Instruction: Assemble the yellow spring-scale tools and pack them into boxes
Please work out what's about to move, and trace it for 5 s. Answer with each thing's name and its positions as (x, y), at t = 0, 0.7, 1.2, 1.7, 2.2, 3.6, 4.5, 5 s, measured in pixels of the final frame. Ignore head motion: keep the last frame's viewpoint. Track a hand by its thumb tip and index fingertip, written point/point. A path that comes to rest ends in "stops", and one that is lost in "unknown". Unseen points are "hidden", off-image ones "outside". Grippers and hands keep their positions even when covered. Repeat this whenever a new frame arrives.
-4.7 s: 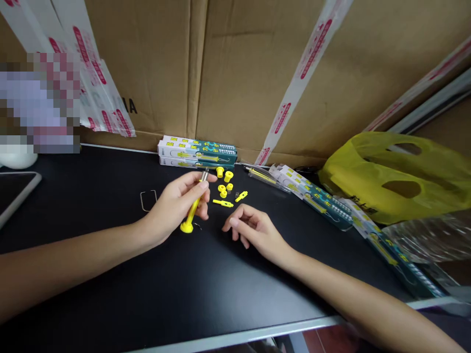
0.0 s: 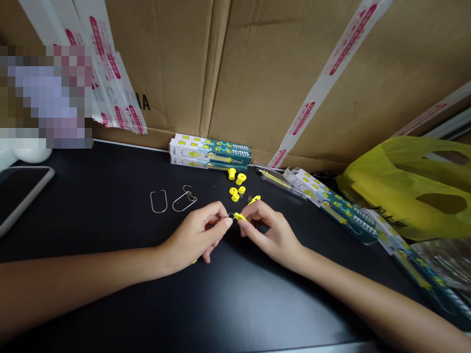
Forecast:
yellow scale rod with metal spring: (215, 231) (213, 233) (212, 236) (208, 242) (208, 241) (205, 244) stops
right hand: (240, 223)/(243, 225) (239, 227)/(242, 230) (240, 226)/(241, 230) (234, 227)/(238, 229) (234, 227)/(241, 229) (234, 229)/(241, 232) (235, 227)/(243, 230) (235, 230)/(240, 234)

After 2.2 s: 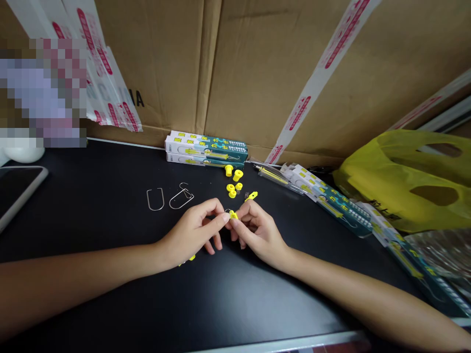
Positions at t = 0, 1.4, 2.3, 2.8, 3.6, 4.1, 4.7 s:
right hand: (231, 223)/(238, 225) (231, 225)/(238, 227) (232, 222)/(240, 226) (231, 226)/(237, 230) (232, 219)/(236, 221) (233, 219)/(237, 220) (276, 181)/(277, 177)

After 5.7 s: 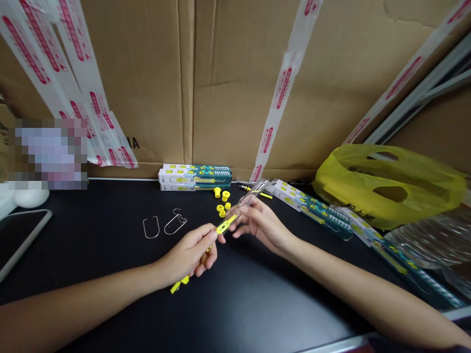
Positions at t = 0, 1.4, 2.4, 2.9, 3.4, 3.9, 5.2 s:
yellow scale rod with metal spring: (196, 261) (208, 258) (237, 219) (235, 219) (239, 223) (242, 228) (231, 229)
flat yellow connector with threaded stem: (227, 225) (243, 225) (278, 186) (274, 188) (283, 195) (295, 207) (284, 221)
clear plastic scale tube: (245, 201) (255, 216) (287, 180) (282, 181) (257, 211) (261, 219) (251, 224)
left hand: (219, 231)/(221, 243) (221, 242)/(220, 216) (220, 237)/(222, 249) (220, 238)/(221, 247) (218, 238)/(217, 247) (219, 239)/(218, 249) (212, 228)/(209, 247)
right hand: (239, 208)/(243, 206) (223, 248)/(221, 237) (252, 201)/(255, 193) (252, 202)/(252, 196) (228, 235)/(227, 226) (226, 237)/(226, 230) (227, 240)/(223, 226)

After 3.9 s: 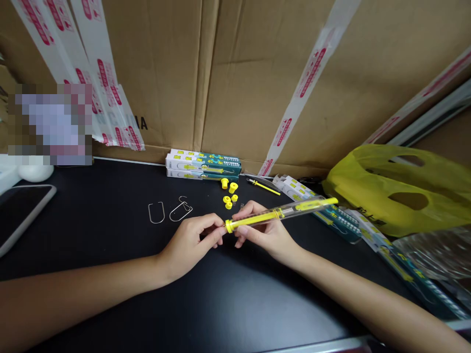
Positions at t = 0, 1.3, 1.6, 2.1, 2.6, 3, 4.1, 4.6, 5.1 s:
yellow scale rod with metal spring: (252, 221) (240, 221) (216, 192) (213, 197) (207, 192) (211, 199) stops
flat yellow connector with threaded stem: (315, 204) (300, 217) (257, 171) (259, 196) (251, 193) (252, 205) (255, 199) stops
clear plastic scale tube: (278, 214) (264, 218) (232, 185) (230, 196) (223, 193) (227, 201) stops
small metal coil spring: hidden hidden hidden (243, 202) (254, 187) (282, 253) hidden hidden hidden
small metal coil spring: hidden hidden hidden hidden hidden hidden hidden (249, 207) (269, 203)
left hand: (226, 230)/(225, 239) (221, 218)/(215, 237) (200, 196)/(201, 213) (195, 192)/(192, 207) (190, 187)/(186, 200) (195, 192)/(192, 205) (193, 190)/(189, 202) (193, 190)/(190, 203) (195, 194)/(191, 204)
right hand: (236, 229)/(235, 221) (236, 232)/(231, 217) (250, 200)/(247, 196) (239, 206)/(237, 205) (248, 199)/(251, 198) (261, 214)/(265, 211) (253, 204)/(260, 212) (252, 208)/(256, 209) (270, 206)/(273, 204)

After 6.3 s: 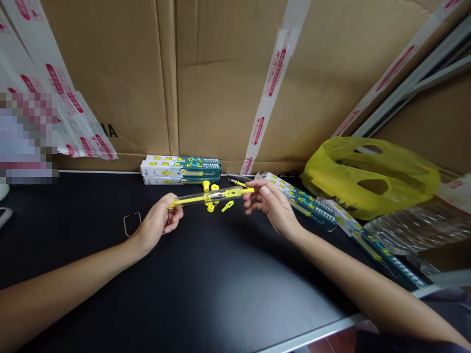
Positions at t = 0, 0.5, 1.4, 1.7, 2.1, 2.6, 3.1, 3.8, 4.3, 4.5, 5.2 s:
yellow scale rod with metal spring: (191, 200) (190, 199) (193, 203) (193, 205) (196, 207) (194, 206) (199, 210) (196, 207) (198, 209) (200, 212) (198, 208)
flat yellow connector with threaded stem: (238, 192) (237, 192) (238, 201) (237, 204) (239, 208) (238, 207) (240, 214) (237, 208) (239, 212) (240, 218) (238, 212)
clear plastic scale tube: (208, 197) (208, 196) (211, 203) (212, 205) (215, 207) (213, 206) (217, 212) (214, 208) (216, 210) (218, 214) (216, 210)
large yellow end cap: (215, 188) (216, 186) (261, 199) (257, 204) (253, 210) (253, 207) (254, 216) (251, 209) (251, 214) (250, 221) (247, 213)
small metal coil spring: (246, 191) (244, 191) (246, 201) hidden hidden hidden hidden hidden hidden hidden hidden
right hand: (259, 189)/(247, 186) (212, 192)/(213, 186) (262, 204)/(260, 194) (256, 209)/(256, 198) (252, 218)/(253, 206) (252, 214)/(255, 207) (253, 206)/(253, 229) (250, 213)/(256, 213) (253, 208)/(253, 221) (249, 210)/(249, 232) (251, 211)/(252, 220)

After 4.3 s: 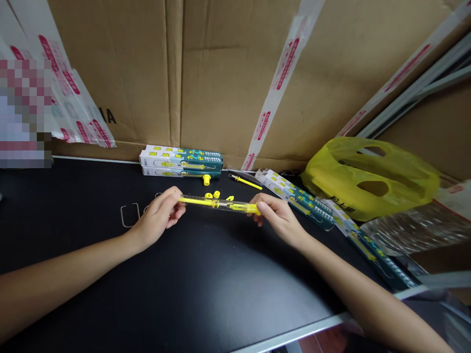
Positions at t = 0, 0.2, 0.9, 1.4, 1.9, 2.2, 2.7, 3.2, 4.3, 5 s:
yellow scale rod with metal spring: (198, 202) (201, 205) (198, 201) (201, 206) (198, 202) (191, 194) (190, 195) (192, 197) (197, 202) (197, 202)
flat yellow connector with threaded stem: (240, 207) (241, 213) (239, 206) (242, 204) (237, 203) (231, 191) (229, 191) (233, 198) (234, 204) (234, 204)
clear plastic scale tube: (216, 204) (218, 208) (217, 203) (219, 205) (214, 202) (208, 192) (207, 193) (210, 197) (213, 203) (212, 203)
large yellow end cap: (253, 209) (252, 216) (248, 209) (251, 204) (247, 203) (242, 190) (240, 190) (242, 197) (244, 205) (244, 205)
small yellow adjusting nut: (210, 203) (210, 203) (210, 203) (210, 203) (210, 203) (210, 203) (210, 202) (257, 195) (255, 205) (252, 206)
left hand: (180, 192)/(179, 206) (183, 194)/(181, 208) (183, 193)/(181, 207) (191, 201)/(186, 213) (187, 194)/(180, 208) (181, 187)/(176, 203) (180, 187)/(175, 202) (182, 189)/(176, 204) (186, 193)/(179, 207) (187, 192)/(179, 207)
right hand: (255, 203)/(254, 217) (251, 205)/(249, 227) (253, 206)/(252, 215) (256, 201)/(255, 210) (262, 197)/(254, 209) (238, 203)/(236, 202) (214, 205)/(214, 203) (257, 198)/(259, 194) (254, 200)/(254, 215) (252, 202)/(253, 216)

